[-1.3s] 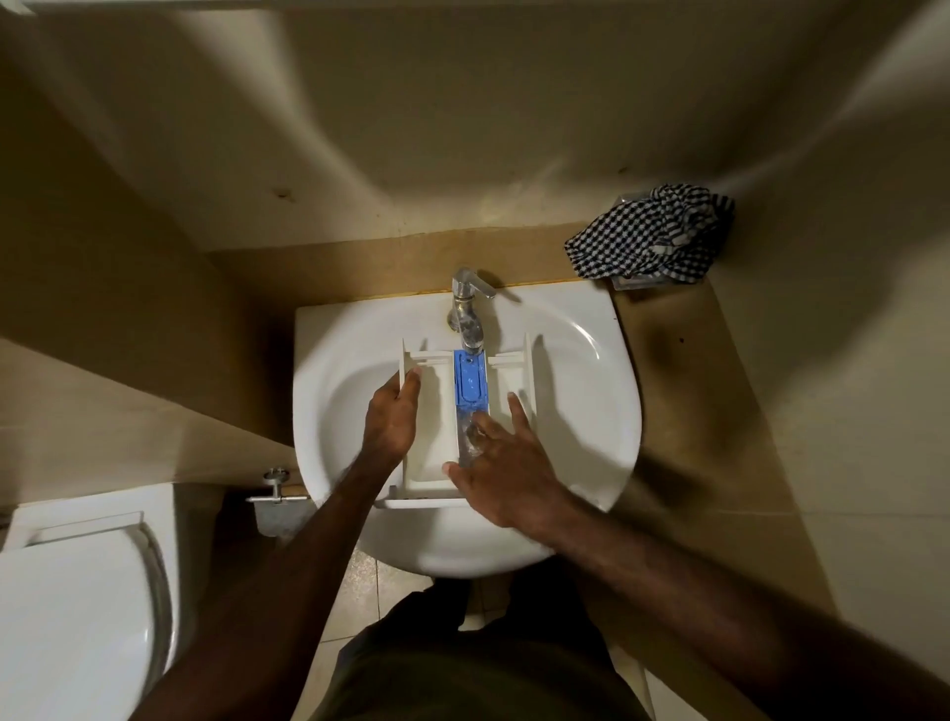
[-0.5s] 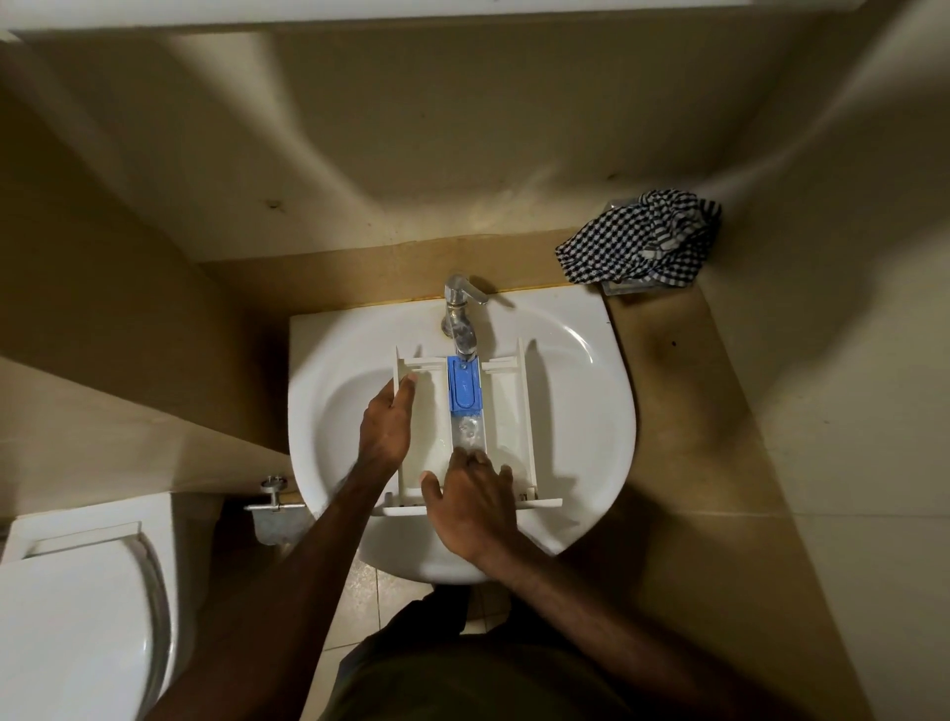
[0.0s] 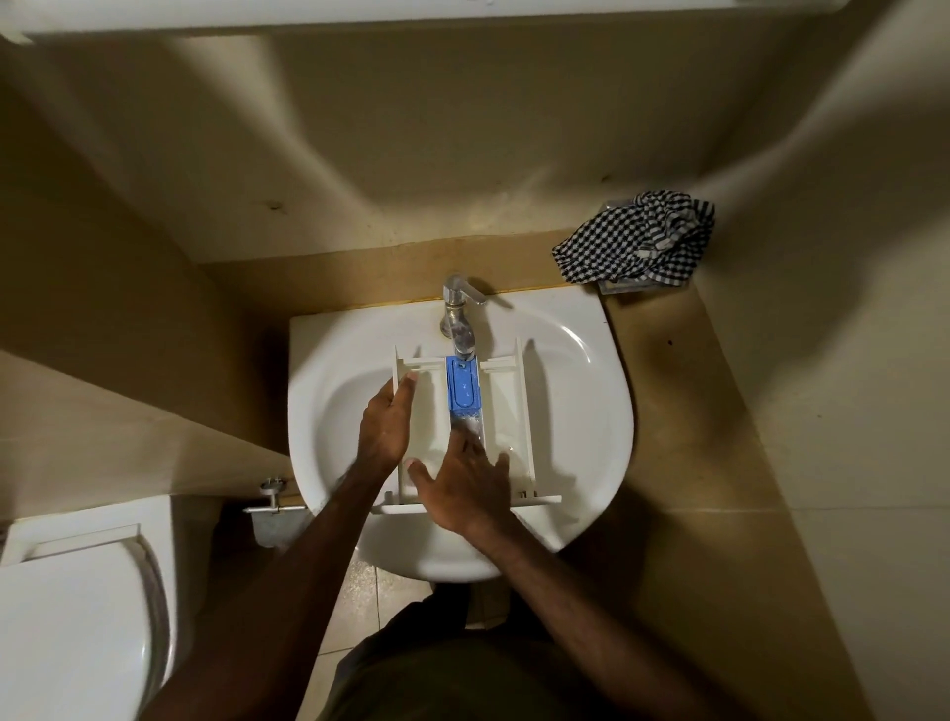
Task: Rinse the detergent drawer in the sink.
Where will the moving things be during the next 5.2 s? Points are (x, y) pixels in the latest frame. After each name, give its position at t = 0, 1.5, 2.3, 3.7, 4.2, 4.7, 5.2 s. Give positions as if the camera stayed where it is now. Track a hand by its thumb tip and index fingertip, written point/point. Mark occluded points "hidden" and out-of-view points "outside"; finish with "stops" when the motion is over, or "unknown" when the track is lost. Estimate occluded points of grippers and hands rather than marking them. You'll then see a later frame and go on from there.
white detergent drawer with blue insert: (465, 433) (468, 441) (500, 454) (482, 446) (479, 450) (465, 457) (469, 433)
left hand: (408, 372)/(419, 385) (414, 380)/(431, 394) (467, 390)/(465, 396) (459, 397)/(464, 372) (471, 379)/(462, 370) (465, 378)/(461, 363) (455, 367)/(446, 359)
right hand: (412, 461)/(460, 424) (520, 407)/(546, 399) (545, 452)/(552, 445) (519, 462)/(532, 447) (543, 397)/(537, 417) (537, 408)/(524, 421) (541, 408)/(531, 409)

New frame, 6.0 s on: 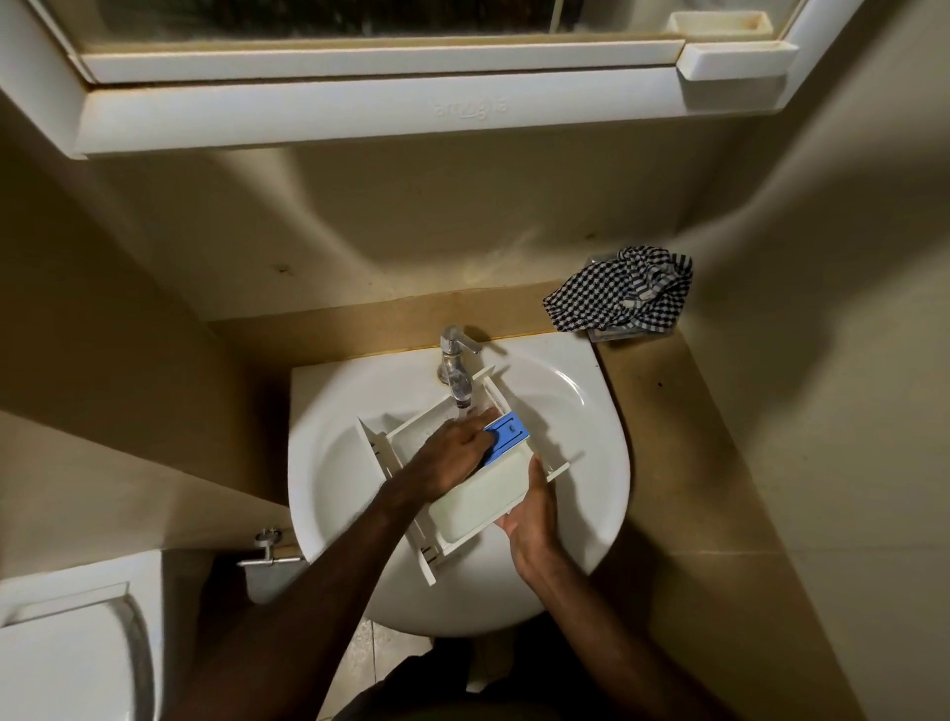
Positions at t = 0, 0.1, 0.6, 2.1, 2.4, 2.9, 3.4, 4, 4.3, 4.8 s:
white detergent drawer with blue insert: (457, 467) (458, 470) (455, 469) (463, 485) (456, 482) (457, 489) (465, 478) (478, 471) stops
left hand: (490, 431)/(497, 416) (488, 430)/(495, 418) (491, 429)/(491, 416) (478, 425)/(479, 440) (447, 442)/(435, 412) (462, 440)/(466, 406) (451, 433)/(448, 405) (442, 423)/(444, 407) (424, 433)/(431, 414) (450, 467)/(447, 460)
right hand: (534, 459)/(516, 449) (531, 462)/(512, 453) (528, 464)/(512, 453) (526, 466)/(508, 453) (521, 461)/(508, 450) (530, 449)/(510, 452) (540, 469)/(516, 457) (554, 439)/(535, 458) (512, 438)/(527, 444) (516, 441)/(528, 445)

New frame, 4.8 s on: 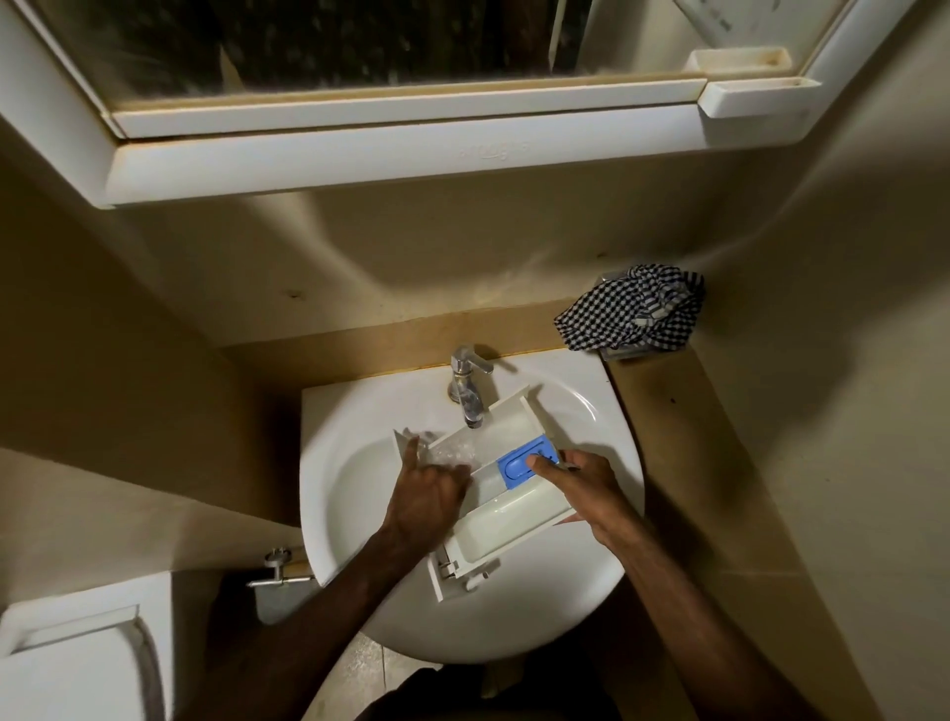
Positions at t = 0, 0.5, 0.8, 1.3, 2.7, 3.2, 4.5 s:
white detergent drawer with blue insert: (487, 488) (489, 488) (491, 488) (495, 489) (528, 490) (517, 495) (514, 494)
left hand: (461, 486)/(457, 478) (468, 475)/(471, 473) (507, 472)/(514, 458) (446, 486)/(451, 460) (458, 413)/(458, 442) (466, 431)/(461, 449) (467, 441)/(465, 464)
right hand: (528, 460)/(539, 463) (532, 459)/(544, 465) (533, 461)/(542, 463) (542, 469)/(552, 474) (540, 483)/(583, 440) (516, 456)/(580, 430) (535, 448)/(569, 407)

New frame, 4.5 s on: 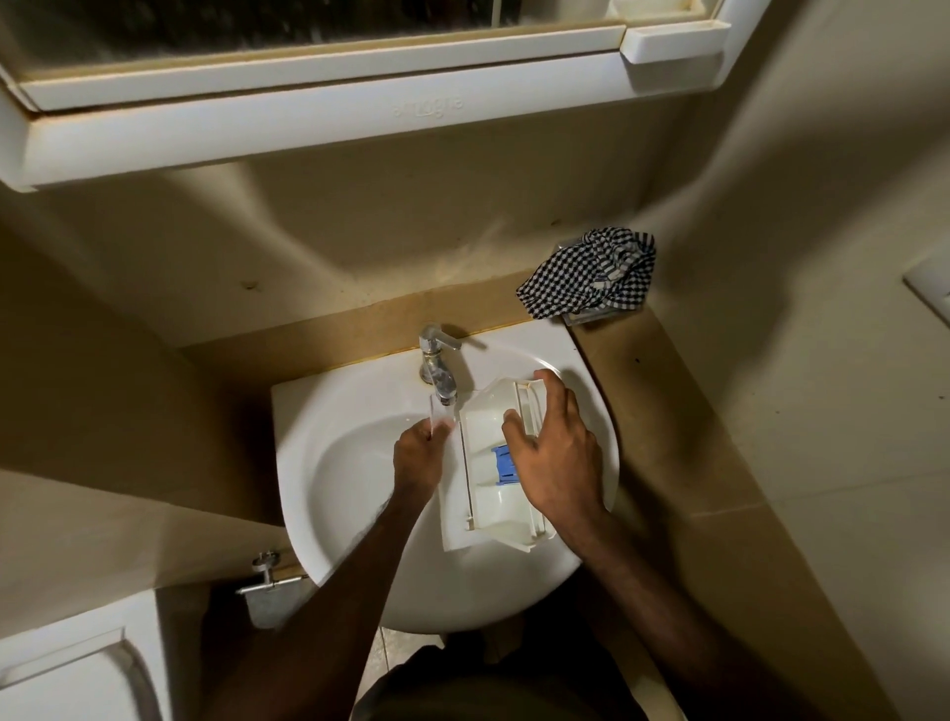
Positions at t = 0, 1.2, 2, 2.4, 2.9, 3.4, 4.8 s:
white detergent drawer with blue insert: (496, 464) (495, 466) (493, 465) (511, 456) (528, 427) (534, 423) (511, 439)
left hand: (447, 420)/(446, 443) (464, 488)/(462, 471) (456, 499)/(454, 498) (441, 507)/(439, 491) (442, 410)/(445, 438) (446, 417)/(457, 426) (436, 415)/(446, 426)
right hand: (511, 415)/(540, 373) (514, 415)/(544, 376) (506, 415)/(539, 378) (540, 404)/(579, 379) (573, 388)/(603, 380) (591, 366)/(617, 369) (514, 417)/(538, 380)

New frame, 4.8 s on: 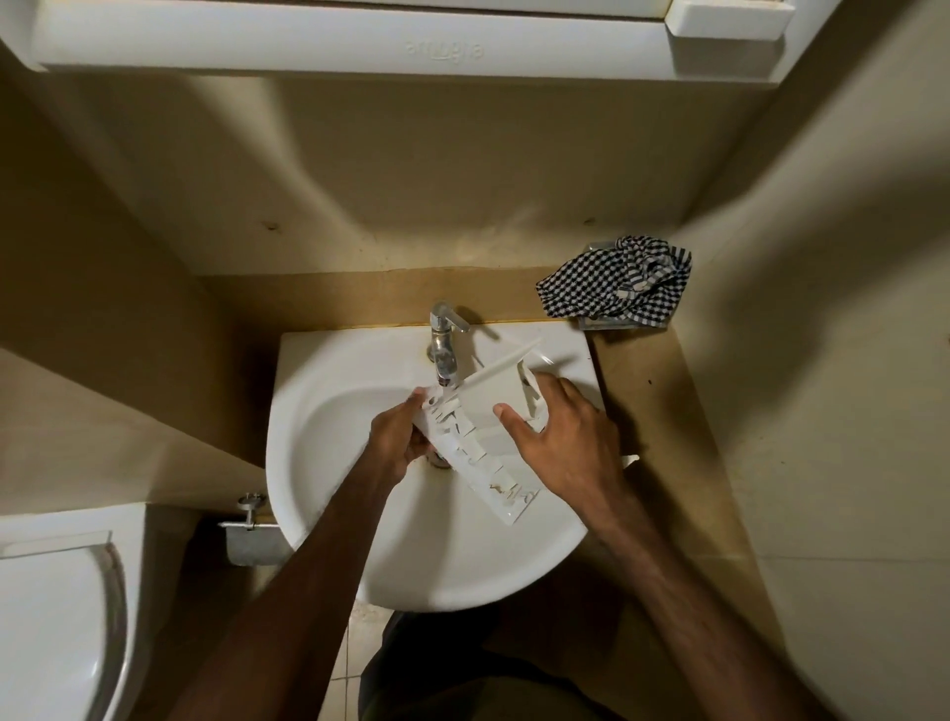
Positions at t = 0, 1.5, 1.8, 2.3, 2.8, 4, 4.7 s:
left hand: (430, 393)/(439, 407) (445, 392)/(437, 405) (424, 391)/(427, 405) (435, 391)/(438, 400) (438, 391)/(440, 402) (439, 411)/(448, 418) (455, 385)/(451, 401)
right hand: (501, 408)/(535, 377) (488, 423)/(520, 395) (494, 413)/(530, 392) (503, 404)/(531, 407) (501, 401)/(525, 427) (516, 396)/(523, 412) (521, 387)/(531, 393)

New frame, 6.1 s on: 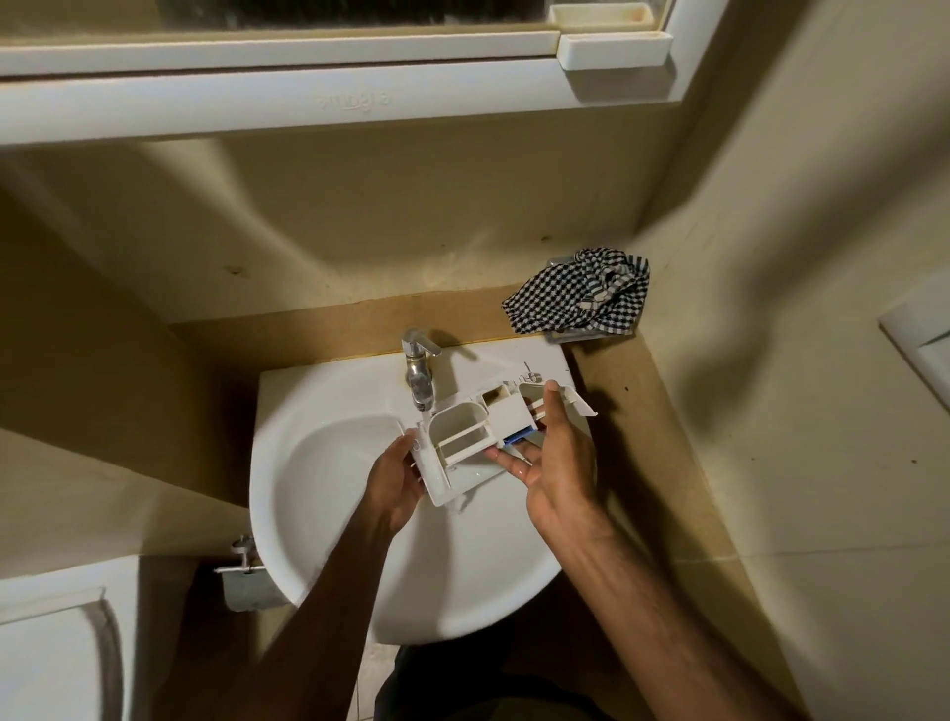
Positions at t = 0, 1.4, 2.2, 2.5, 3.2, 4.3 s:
white detergent drawer with blue insert: (490, 431) (432, 480) (421, 458) stops
left hand: (415, 435)/(431, 435) (362, 450)/(382, 447) (387, 455)/(348, 428) (386, 458)/(353, 425) stops
right hand: (543, 389)/(522, 395) (493, 415)/(485, 434) (426, 423)/(449, 384) (432, 462)/(446, 413) (434, 463)/(456, 418) (416, 470)/(406, 433)

